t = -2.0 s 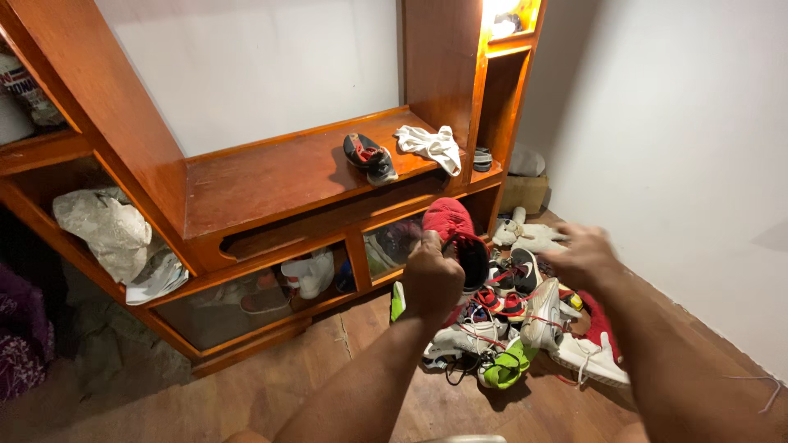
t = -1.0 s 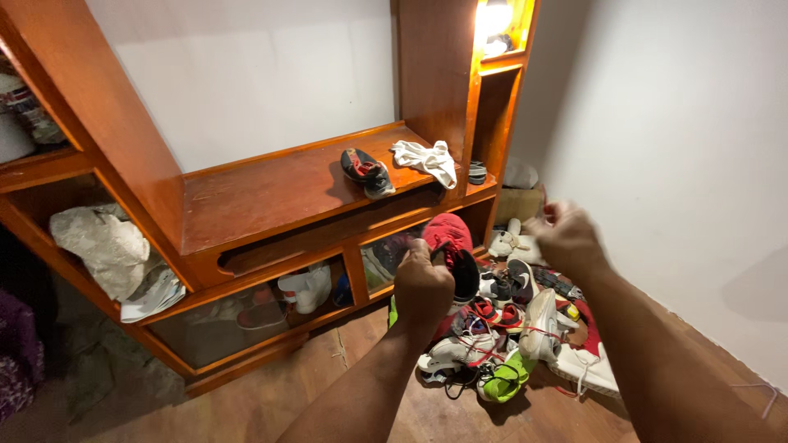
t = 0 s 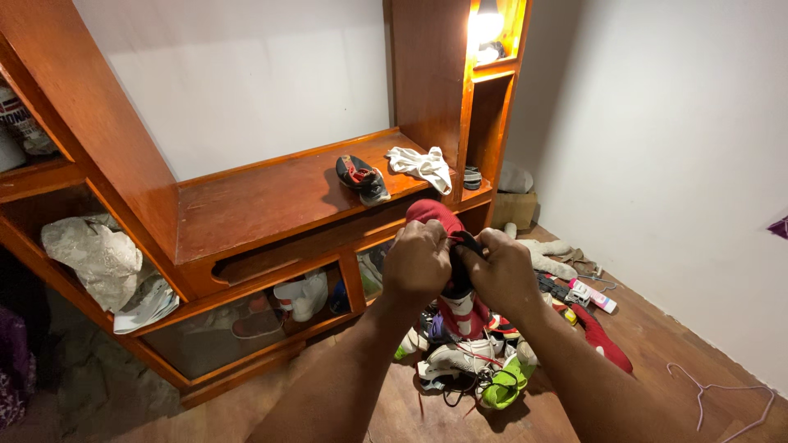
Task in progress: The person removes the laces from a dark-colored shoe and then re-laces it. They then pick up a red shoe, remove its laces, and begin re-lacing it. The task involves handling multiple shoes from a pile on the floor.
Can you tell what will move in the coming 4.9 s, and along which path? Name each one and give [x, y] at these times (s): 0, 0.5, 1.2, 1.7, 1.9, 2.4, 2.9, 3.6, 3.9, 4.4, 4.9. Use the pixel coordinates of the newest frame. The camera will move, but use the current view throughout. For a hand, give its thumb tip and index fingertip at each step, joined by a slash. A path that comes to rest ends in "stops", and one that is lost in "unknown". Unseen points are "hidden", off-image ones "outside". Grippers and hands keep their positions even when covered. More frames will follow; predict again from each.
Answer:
red sneaker with black lining: [452, 260] [458, 260] [461, 264] [468, 267] [475, 273] [472, 274] [471, 275] [475, 275] [469, 275] [468, 287] [461, 265]
red shoelace: [452, 240] [447, 233] [454, 242] [447, 245] [471, 244] [421, 233] [467, 238] [474, 243] [454, 250] [448, 237] [456, 242]
left hand: [449, 238]/[443, 234] [433, 235]/[428, 219] [449, 247]/[432, 225] [422, 230]/[406, 222] [469, 253]/[458, 248] [349, 225]/[341, 224] [465, 250]/[459, 246] [469, 254]/[453, 232] [443, 237]/[444, 248] [433, 234]/[431, 242] [459, 254]/[434, 232]
right hand: [460, 248]/[474, 250] [471, 243]/[479, 241] [474, 254]/[482, 250] [488, 252]/[492, 248] [488, 251]/[491, 248] [490, 251]/[492, 250] [481, 249]/[482, 247] [489, 249]/[491, 248] [485, 253]/[487, 252] [487, 254]/[490, 250] [480, 249]/[486, 248]

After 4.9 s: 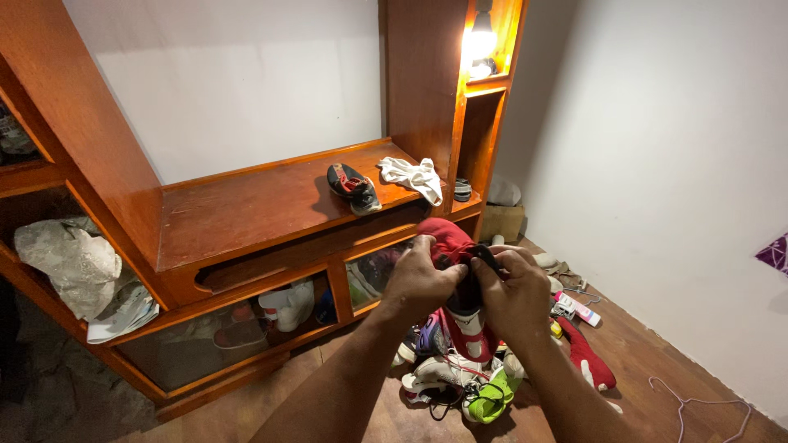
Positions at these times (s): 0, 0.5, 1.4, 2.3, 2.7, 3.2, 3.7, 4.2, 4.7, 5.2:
red sneaker with black lining: [458, 277] [455, 269] [455, 257] [457, 274] [438, 265] [437, 270] [439, 254] [429, 261] [454, 282] [457, 281]
red shoelace: [453, 253] [454, 247] [457, 235] [483, 258] [433, 253] [466, 244] [438, 256] [541, 382] [448, 255] [452, 250]
left hand: [456, 266]/[431, 244] [448, 260]/[446, 257] [443, 265]/[422, 260] [427, 278]/[417, 282] [432, 275]/[420, 280] [422, 274]/[412, 278] [431, 274]/[422, 277] [426, 272]/[414, 277] [435, 280]/[424, 261] [445, 250]/[441, 255]
right hand: [478, 261]/[483, 261] [461, 272]/[456, 282] [476, 257]/[475, 266] [561, 241]/[557, 226] [504, 274]/[510, 256] [508, 255]/[496, 232] [448, 284]/[446, 263] [562, 245]/[577, 240] [471, 265]/[475, 263] [481, 260]/[479, 254]

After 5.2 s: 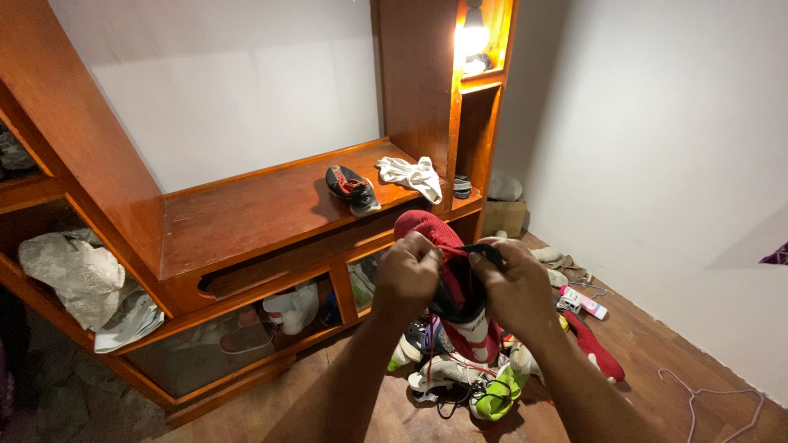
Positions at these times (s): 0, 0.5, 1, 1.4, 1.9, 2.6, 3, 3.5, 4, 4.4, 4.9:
red sneaker with black lining: [453, 281] [455, 292] [460, 298] [472, 293] [473, 298] [463, 313] [474, 306] [477, 302] [476, 300] [469, 286] [461, 273]
red shoelace: [447, 250] [430, 252] [436, 253] [466, 260] [460, 259] [431, 268] [469, 276] [462, 274] [445, 354] [467, 262] [465, 262]
left hand: [440, 250]/[437, 255] [390, 249]/[387, 245] [399, 247]/[394, 247] [460, 268]/[453, 267] [419, 254]/[401, 231] [386, 263]/[393, 272] [460, 292]/[451, 278] [440, 286]/[419, 246] [363, 280]/[347, 285] [462, 287]/[451, 282] [450, 286]/[446, 295]
right hand: [477, 259]/[474, 253] [483, 263]/[482, 258] [488, 267]/[487, 263] [484, 267]/[486, 258] [494, 273]/[497, 270] [495, 286]/[493, 280] [499, 286]/[498, 280] [504, 278]/[504, 273] [504, 277]/[504, 271] [497, 280]/[500, 273] [483, 311]/[488, 262]

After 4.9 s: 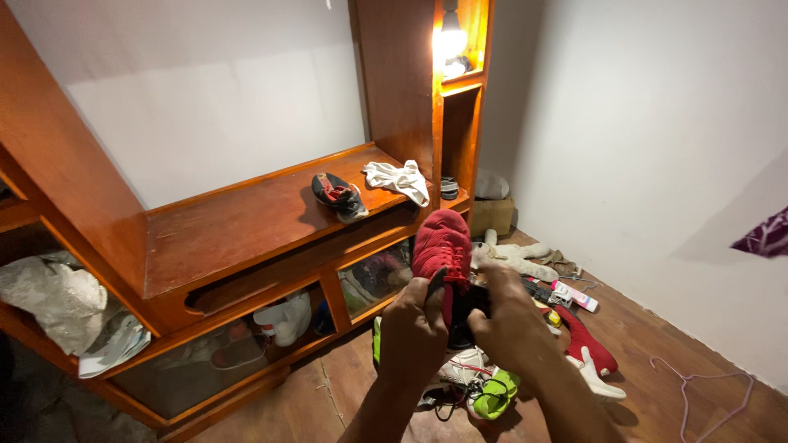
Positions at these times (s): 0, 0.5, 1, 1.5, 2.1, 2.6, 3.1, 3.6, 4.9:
red sneaker with black lining: [447, 273] [461, 267] [453, 280] [447, 286] [452, 288] [449, 292] [444, 281] [449, 274] [428, 273]
red shoelace: [451, 262] [470, 264] [464, 265] [449, 268] [455, 282] [510, 262] [446, 273] [438, 278] [435, 278]
left hand: [436, 288]/[433, 296] [426, 287]/[426, 292] [409, 281]/[409, 289] [406, 287]/[408, 296] [424, 296]/[429, 303] [412, 290]/[414, 298] [408, 287]/[410, 294] [415, 286]/[415, 294] [405, 288]/[407, 294]
right hand: [470, 311]/[474, 261] [499, 261]/[490, 255] [501, 263]/[504, 245] [479, 251]/[472, 257] [451, 296]/[450, 279] [566, 254]/[565, 253] [460, 270]/[457, 271] [450, 294]/[448, 294] [424, 283]/[423, 268]

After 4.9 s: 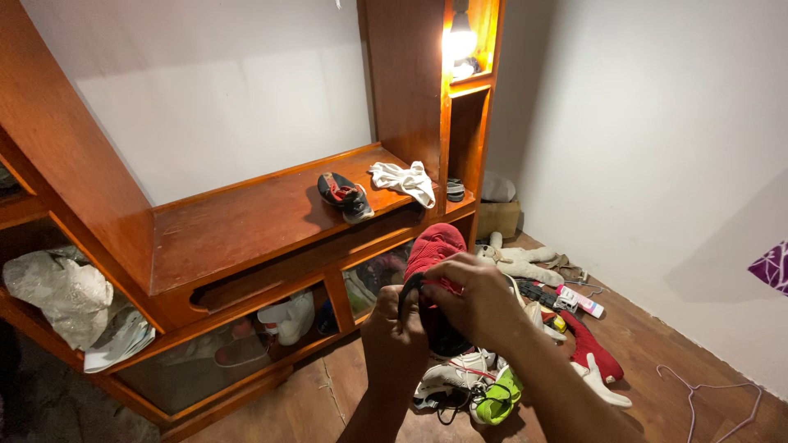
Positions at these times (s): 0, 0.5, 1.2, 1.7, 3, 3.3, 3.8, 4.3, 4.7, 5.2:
red sneaker with black lining: [436, 277] [440, 292] [432, 296] [446, 293] [447, 282] [448, 296] [452, 299] [453, 295] [451, 302] [460, 300]
red shoelace: [443, 282] [460, 390] [430, 266] [415, 267] [446, 265] [420, 271] [446, 278] [452, 276] [437, 280] [461, 273]
left hand: [413, 292]/[415, 298] [400, 289]/[401, 293] [405, 294]/[402, 269] [370, 266]/[374, 263] [449, 303]/[436, 271] [373, 267]/[370, 280] [416, 274]/[416, 284] [448, 291]/[439, 294] [428, 283]/[411, 255] [420, 275]/[401, 271]
right hand: [432, 287]/[431, 272] [417, 304]/[416, 313] [451, 292]/[447, 306] [474, 282]/[473, 285] [464, 290]/[463, 285] [476, 290]/[475, 293] [480, 296]/[479, 291] [475, 296]/[473, 294] [466, 294]/[461, 295] [482, 294]/[481, 294]

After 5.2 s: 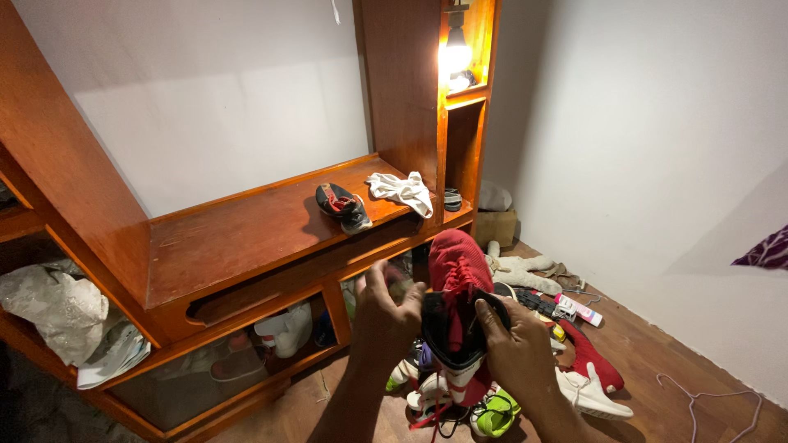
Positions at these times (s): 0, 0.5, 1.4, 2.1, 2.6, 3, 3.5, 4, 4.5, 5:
red sneaker with black lining: [459, 309] [455, 297] [441, 292] [442, 288] [425, 285] [436, 283] [439, 287] [442, 279] [429, 279] [433, 278]
red shoelace: [459, 282] [453, 274] [444, 277] [442, 273] [454, 272] [430, 270] [437, 277] [432, 270] [457, 292] [433, 262]
left hand: [419, 284]/[400, 281] [434, 293]/[431, 302] [424, 299]/[424, 301] [419, 290]/[421, 289] [403, 287]/[405, 284] [411, 292]/[411, 288] [410, 291]/[411, 286] [417, 293]/[415, 292] [403, 286]/[401, 282] [427, 283]/[405, 263]
right hand: [480, 303]/[479, 302] [480, 315]/[486, 289] [467, 283]/[473, 252] [475, 288]/[475, 258] [517, 257]/[534, 224] [440, 289]/[436, 295] [460, 279]/[451, 279] [438, 300]/[437, 297] [482, 274]/[495, 264] [460, 288]/[460, 277]

